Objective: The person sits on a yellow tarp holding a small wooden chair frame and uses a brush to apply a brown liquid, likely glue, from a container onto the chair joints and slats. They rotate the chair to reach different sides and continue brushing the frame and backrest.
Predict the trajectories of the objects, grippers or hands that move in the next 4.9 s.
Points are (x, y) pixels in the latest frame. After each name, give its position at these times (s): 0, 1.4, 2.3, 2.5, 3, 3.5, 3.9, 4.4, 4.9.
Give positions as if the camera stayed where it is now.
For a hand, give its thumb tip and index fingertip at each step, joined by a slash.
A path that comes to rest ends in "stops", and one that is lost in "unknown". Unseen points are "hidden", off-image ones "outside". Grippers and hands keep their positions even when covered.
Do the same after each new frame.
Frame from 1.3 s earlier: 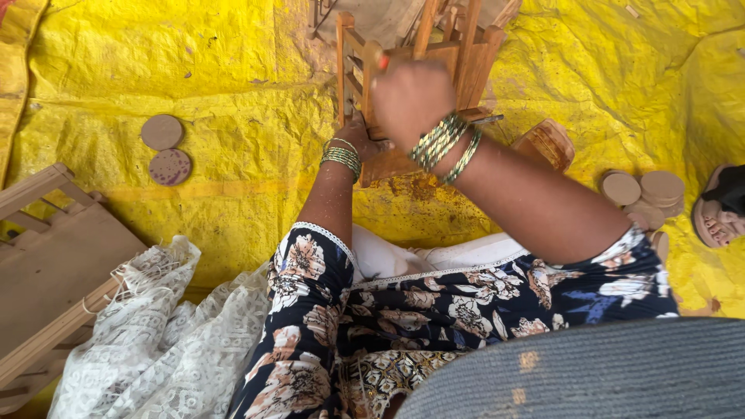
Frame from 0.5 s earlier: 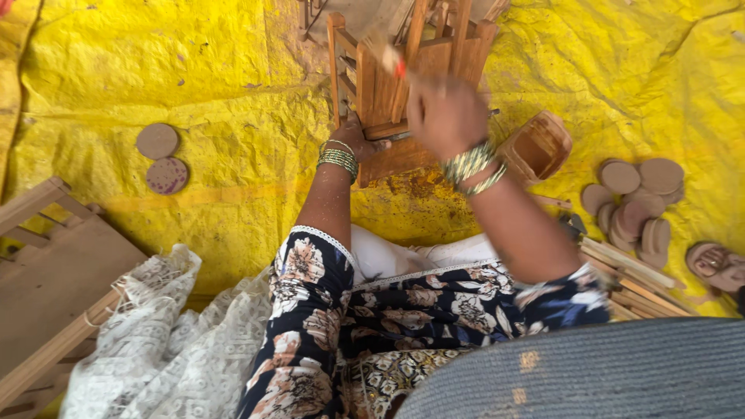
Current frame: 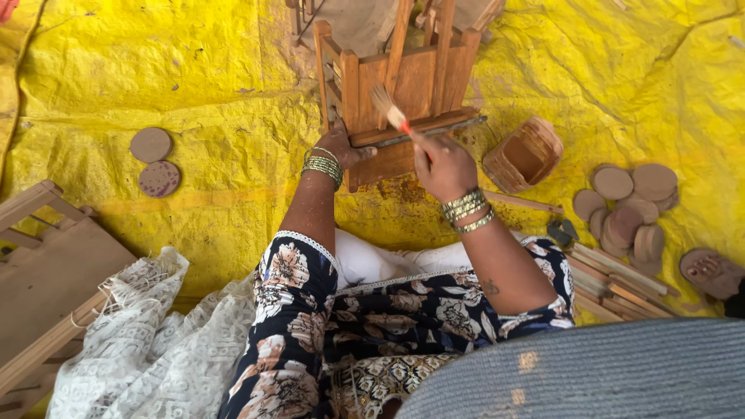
stained wooden frame with slatted sides and long poles: (407, 81) (415, 124) (413, 128) stops
paintbrush with orange handle: (404, 126) (528, 118) (498, 154) (509, 150) (498, 159) (510, 152) (512, 153) (511, 159) (481, 170)
left hand: (375, 155)/(344, 124) (374, 163)/(363, 158) (371, 166)/(354, 161) (372, 166)/(355, 160) (372, 167)/(356, 160) (372, 167)/(352, 160) (371, 167)/(352, 156) (371, 168)/(353, 158) (371, 169)/(355, 163)
right hand: (420, 148)/(415, 134) (553, 123)/(547, 122) (509, 153)/(507, 151) (518, 154)/(514, 154) (509, 165)/(502, 163) (514, 163)/(510, 158) (514, 164)/(509, 159) (513, 169)/(509, 165) (479, 177)/(477, 176)

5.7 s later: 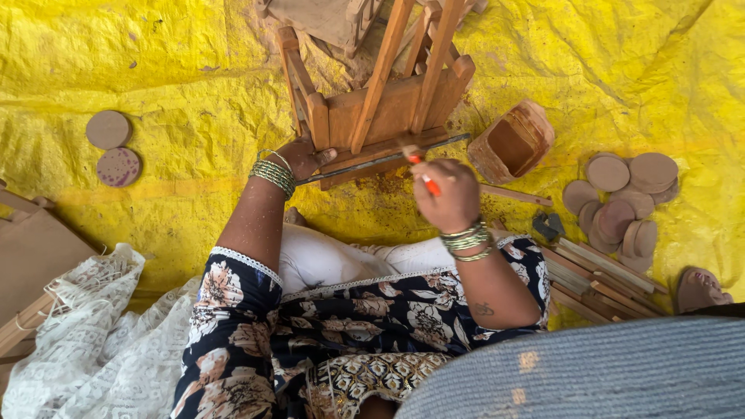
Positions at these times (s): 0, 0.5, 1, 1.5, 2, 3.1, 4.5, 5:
paintbrush with orange handle: (418, 163) (421, 149) (435, 142) (410, 168) (419, 169) (435, 158) (452, 143) (411, 153)
left hand: (337, 153)/(315, 143) (335, 151)/(314, 142) (336, 151)/(313, 140) (337, 150)/(314, 141) (336, 152)/(314, 142) (337, 152)/(320, 141) (337, 152)/(317, 144) (327, 161)/(273, 78)
right hand: (416, 176)/(415, 172) (423, 169)/(420, 163) (434, 166)/(432, 160) (400, 183)/(407, 184) (408, 178)/(414, 182) (432, 168)/(430, 159) (460, 160)/(458, 150) (418, 174)/(416, 157)

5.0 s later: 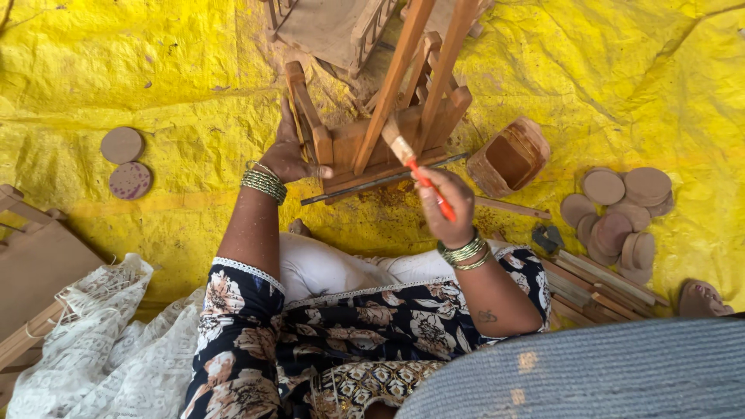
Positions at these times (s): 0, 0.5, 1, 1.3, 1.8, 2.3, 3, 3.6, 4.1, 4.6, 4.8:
stained wooden frame with slatted sides and long poles: (382, 130) (383, 125) (381, 123) (378, 125) (376, 127) (380, 136) (374, 147) (362, 144) (363, 135) (355, 141) (342, 135)
paintbrush with orange handle: (413, 166) (398, 189) (378, 193) (423, 182) (436, 184) (436, 195) (450, 216) (462, 205) (495, 132) (451, 150) (400, 179)
left hand: (331, 176)/(280, 97) (343, 154)/(293, 83) (326, 138)/(293, 82) (322, 130)/(291, 83) (323, 122)/(289, 90) (335, 134)/(318, 117) (311, 144)/(314, 114) (294, 112)/(260, 108) (319, 129)/(289, 125) (313, 114)/(295, 75) (267, 101)/(281, 87)
right hand: (420, 186)/(418, 171) (405, 193)/(402, 193) (383, 204)/(381, 198) (420, 201)/(417, 194) (433, 198)/(433, 192) (433, 209)/(434, 202) (451, 223)/(451, 215) (460, 222)/(467, 206) (492, 158)/(495, 141) (462, 164)/(448, 156) (414, 191)/(405, 183)

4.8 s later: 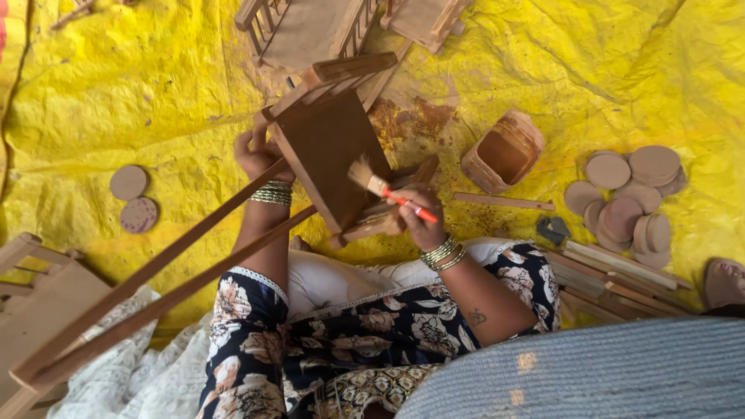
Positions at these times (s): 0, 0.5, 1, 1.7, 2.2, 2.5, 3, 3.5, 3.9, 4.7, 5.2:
stained wooden frame with slatted sides and long poles: (328, 155) (344, 145) (348, 135) (339, 145) (338, 122) (333, 128) (332, 145) (327, 137) stops
paintbrush with orange handle: (390, 193) (394, 197) (382, 195) (359, 209) (362, 179) (355, 181) (360, 194) (361, 191) (371, 195) (415, 183) (410, 183)
left hand: (253, 130)/(266, 114) (254, 144)/(276, 124) (237, 180)/(269, 157) (205, 159)/(241, 175) (210, 136)/(246, 152) (220, 133)/(243, 141) (192, 169)/(208, 168) (180, 154)/(213, 159) (246, 135)/(253, 131) (243, 144)/(232, 146) (246, 143)/(236, 143)
right hand: (405, 203)/(396, 196) (408, 207)/(401, 201) (385, 209)/(383, 201) (361, 237)/(357, 215) (366, 208)/(361, 190) (358, 204)/(351, 189) (364, 209)/(353, 201) (355, 217)/(351, 196) (362, 207)/(359, 188) (417, 183)/(418, 184) (416, 178)/(417, 181)

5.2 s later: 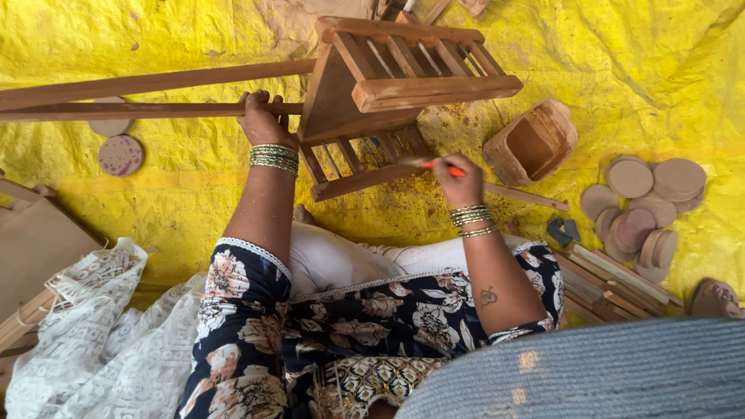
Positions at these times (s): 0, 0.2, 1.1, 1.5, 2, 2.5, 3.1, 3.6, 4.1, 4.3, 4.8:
paintbrush with orange handle: (431, 164) (434, 164) (437, 164) (454, 159) (445, 153) (448, 144) (451, 154) (416, 164) (438, 162) (422, 166) (427, 168)
left hand: (259, 94)/(247, 91) (257, 95)/(249, 93) (263, 98)/(249, 94) (292, 97)/(283, 99) (298, 99)/(294, 111) stops
right hand: (439, 160)/(439, 163) (447, 154)/(444, 159) (440, 155)/(447, 165) (449, 152)/(454, 156) (448, 149)/(454, 153) (456, 131)/(453, 144) (459, 133)/(461, 145) (425, 147)/(430, 160) (434, 152)/(446, 156) (430, 151)/(435, 161) (425, 157)/(434, 164)

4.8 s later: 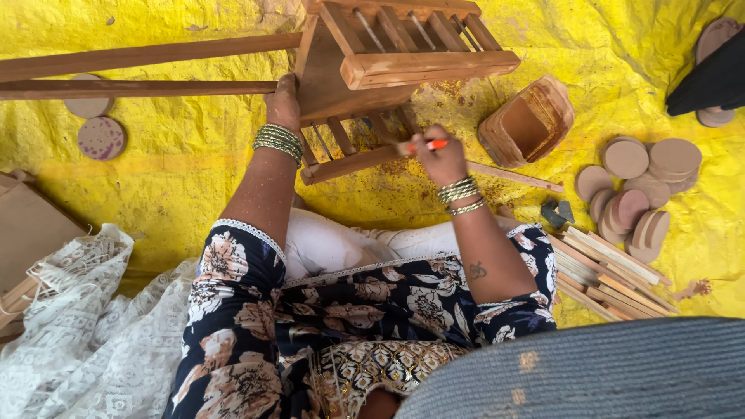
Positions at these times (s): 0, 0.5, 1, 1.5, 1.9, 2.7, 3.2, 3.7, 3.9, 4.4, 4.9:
paintbrush with orange handle: (419, 147) (467, 132) (384, 151) (388, 147) (383, 153) (388, 168) (387, 153) (350, 165) (357, 142) (368, 147) (395, 139)
left hand: (289, 74)/(282, 87) (290, 72)/(282, 85) (290, 73)/(281, 85) (290, 73)/(282, 85) (290, 71)/(284, 81) (302, 61)/(287, 80) (301, 59)/(284, 81) (306, 65)/(285, 85) (303, 65)/(286, 83) (302, 64)/(288, 83) (302, 59)/(299, 72)
right hand: (417, 135)/(426, 142) (450, 123)/(460, 131) (393, 143)/(400, 151) (398, 142)/(402, 145) (396, 150)/(400, 149) (384, 174)/(385, 171) (384, 165)/(384, 155) (357, 166)/(354, 160) (363, 153)/(359, 147) (380, 147)/(375, 151) (404, 133)/(400, 136)

